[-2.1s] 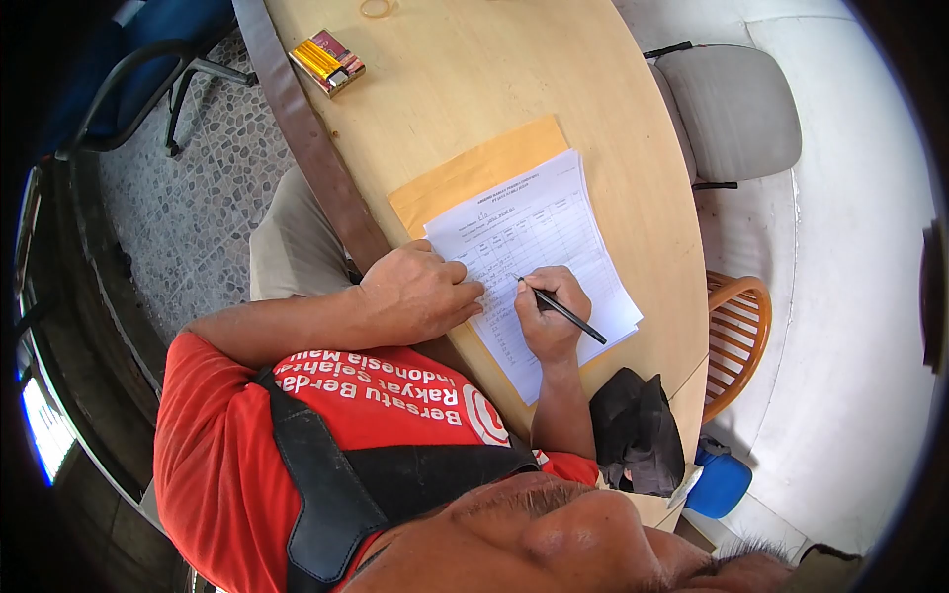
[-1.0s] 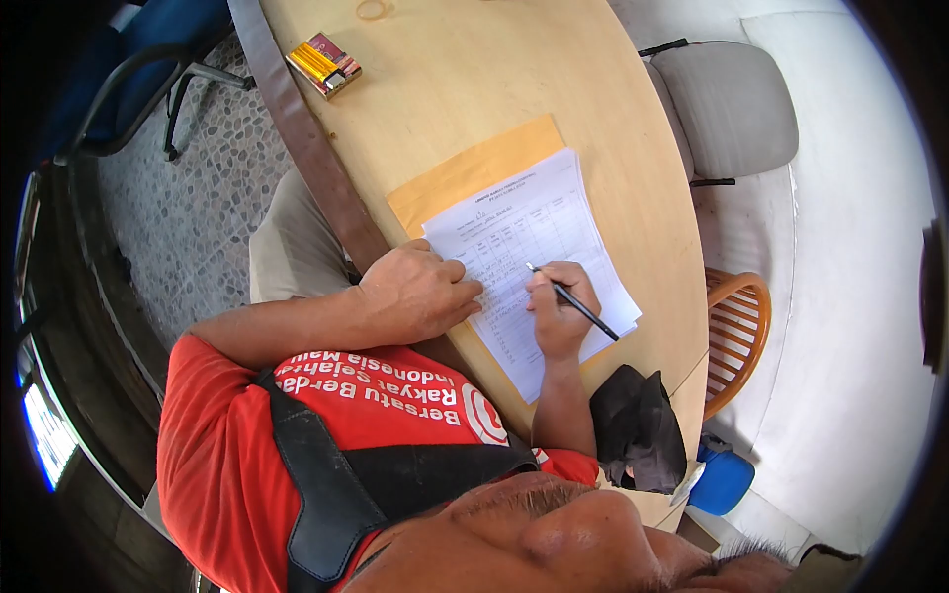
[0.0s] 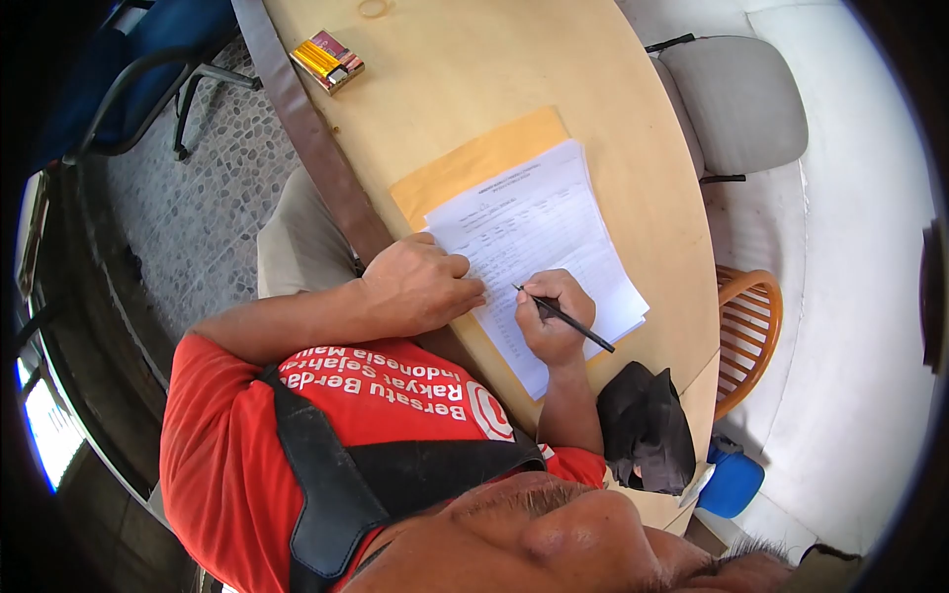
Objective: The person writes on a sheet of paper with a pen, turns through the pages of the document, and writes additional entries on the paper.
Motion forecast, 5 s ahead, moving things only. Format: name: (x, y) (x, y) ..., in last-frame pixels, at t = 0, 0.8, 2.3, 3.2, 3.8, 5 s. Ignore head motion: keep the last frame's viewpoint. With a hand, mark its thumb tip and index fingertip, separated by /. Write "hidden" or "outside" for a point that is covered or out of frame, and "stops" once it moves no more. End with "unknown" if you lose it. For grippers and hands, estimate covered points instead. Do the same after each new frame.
left hand: (472, 303)/(462, 293) (466, 339)/(462, 311) (476, 321)/(453, 309) stops

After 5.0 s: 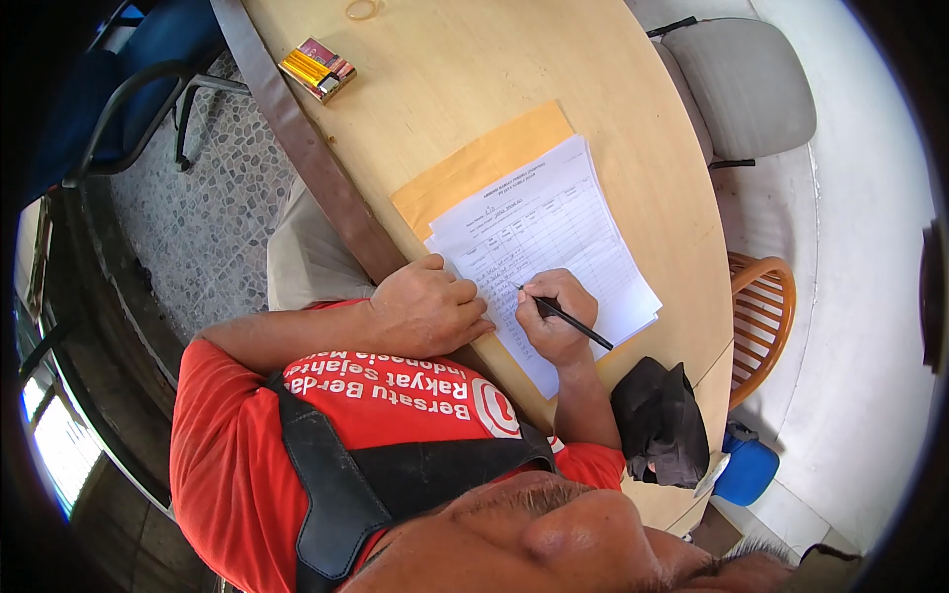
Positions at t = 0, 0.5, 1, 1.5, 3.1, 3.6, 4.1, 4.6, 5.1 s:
right hand: (521, 293)/(531, 290) (526, 292)/(534, 291) (525, 292)/(536, 289) (526, 289)/(534, 286) (534, 283)/(544, 282) (533, 283)/(544, 280) (535, 282)/(544, 279) stops

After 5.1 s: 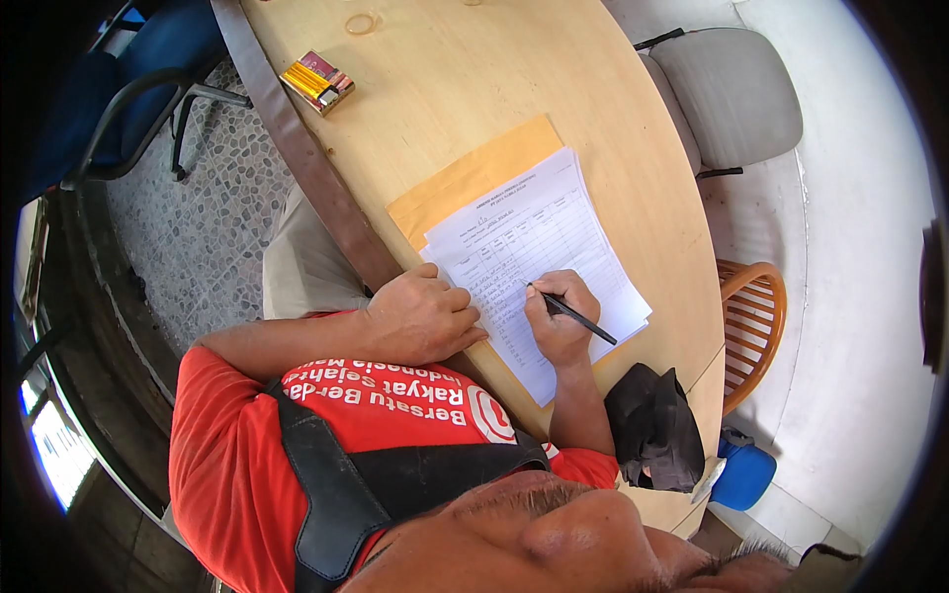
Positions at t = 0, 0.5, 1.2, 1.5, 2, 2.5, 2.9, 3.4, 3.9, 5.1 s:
right hand: (532, 289)/(538, 287) (533, 289)/(541, 286) (523, 305)/(531, 301) (520, 305)/(528, 301) (520, 303)/(526, 301) (516, 303)/(523, 300) (519, 305)/(526, 302) (518, 303)/(525, 300) (519, 305)/(526, 302) (525, 300)/(532, 297)

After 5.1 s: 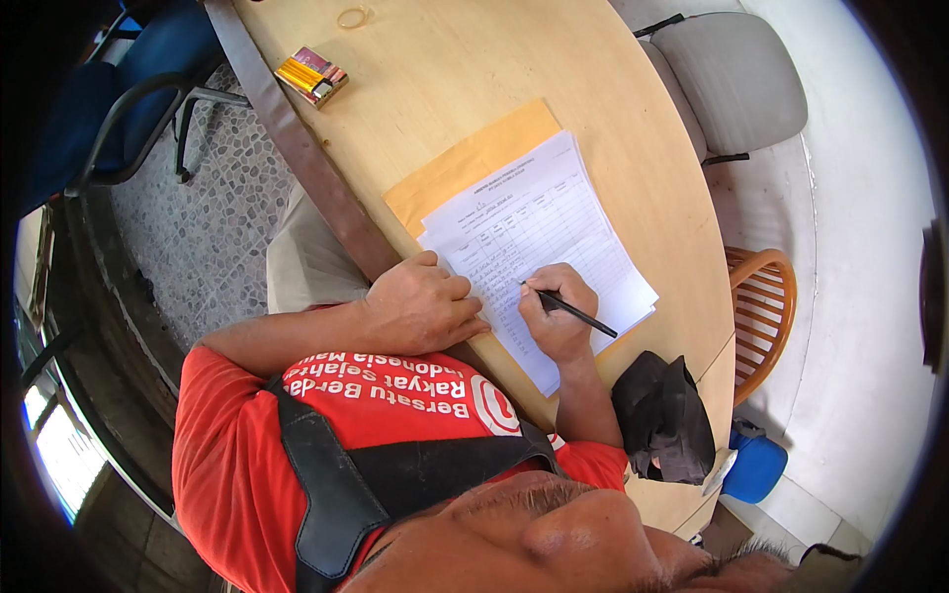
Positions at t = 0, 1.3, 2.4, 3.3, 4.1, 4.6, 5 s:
black pen: (571, 310) (576, 304) (581, 304) (582, 302) (581, 301) (618, 288) (624, 280)
right hand: (527, 286)/(534, 283) (531, 282)/(539, 280) (536, 281)/(543, 279) (537, 279)/(545, 277) (538, 276)/(546, 274) (605, 251)/(622, 234) (593, 256)/(634, 238)

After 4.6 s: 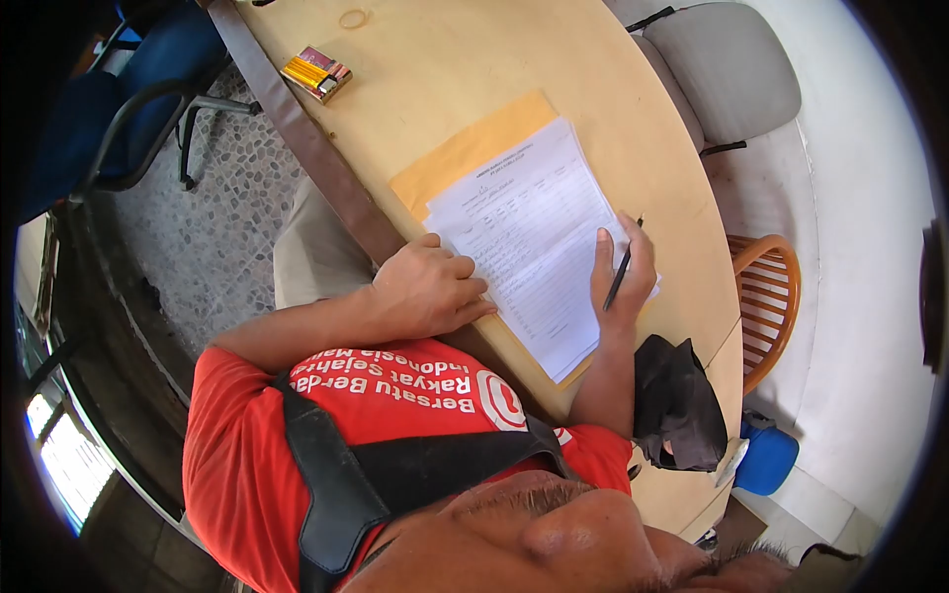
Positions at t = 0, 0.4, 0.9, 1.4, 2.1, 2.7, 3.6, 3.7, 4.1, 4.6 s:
black pen: (621, 270) (628, 263) (631, 263) (628, 264) (635, 268) (638, 270) (647, 269) stops
stack of white printed forms: (540, 249) (537, 249) (537, 236) (535, 233) (536, 234) (540, 232) (553, 227) stops
yellow-brown envelope: (469, 151) (473, 144) (498, 116) stops
left hand: (483, 311)/(468, 295) (481, 301)/(471, 285) (469, 268)/(454, 258) (469, 271)/(457, 261) (470, 272)/(456, 264) (470, 273)/(462, 262) (469, 272)/(461, 258) (469, 272)/(461, 258) (472, 272)/(464, 259) (231, 581)/(332, 524)
right hand: (606, 234)/(623, 216) (596, 240)/(635, 222) (612, 238)/(629, 220) (619, 229)/(631, 218) (613, 232)/(629, 222) (622, 233)/(634, 221) (638, 230)/(643, 219) stops

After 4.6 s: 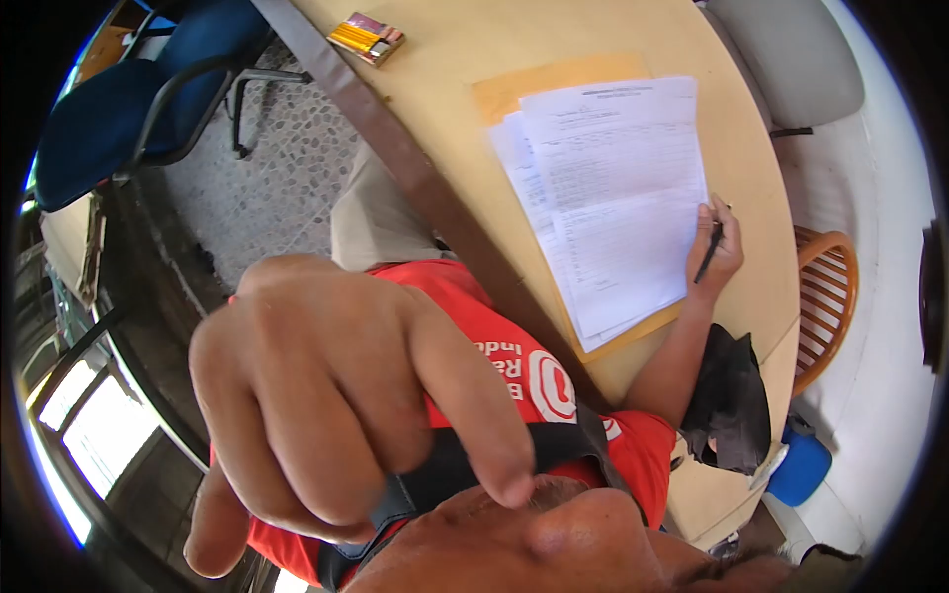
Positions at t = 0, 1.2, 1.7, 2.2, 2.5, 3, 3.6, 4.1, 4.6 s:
left hand: (242, 565)/(359, 510) (403, 486)/(480, 388) (524, 221)/(531, 195) (530, 222)/(529, 203) (531, 223)/(530, 206) (531, 221)/(532, 208) (531, 221)/(532, 208) (529, 222)/(531, 211) (530, 229)/(534, 218)

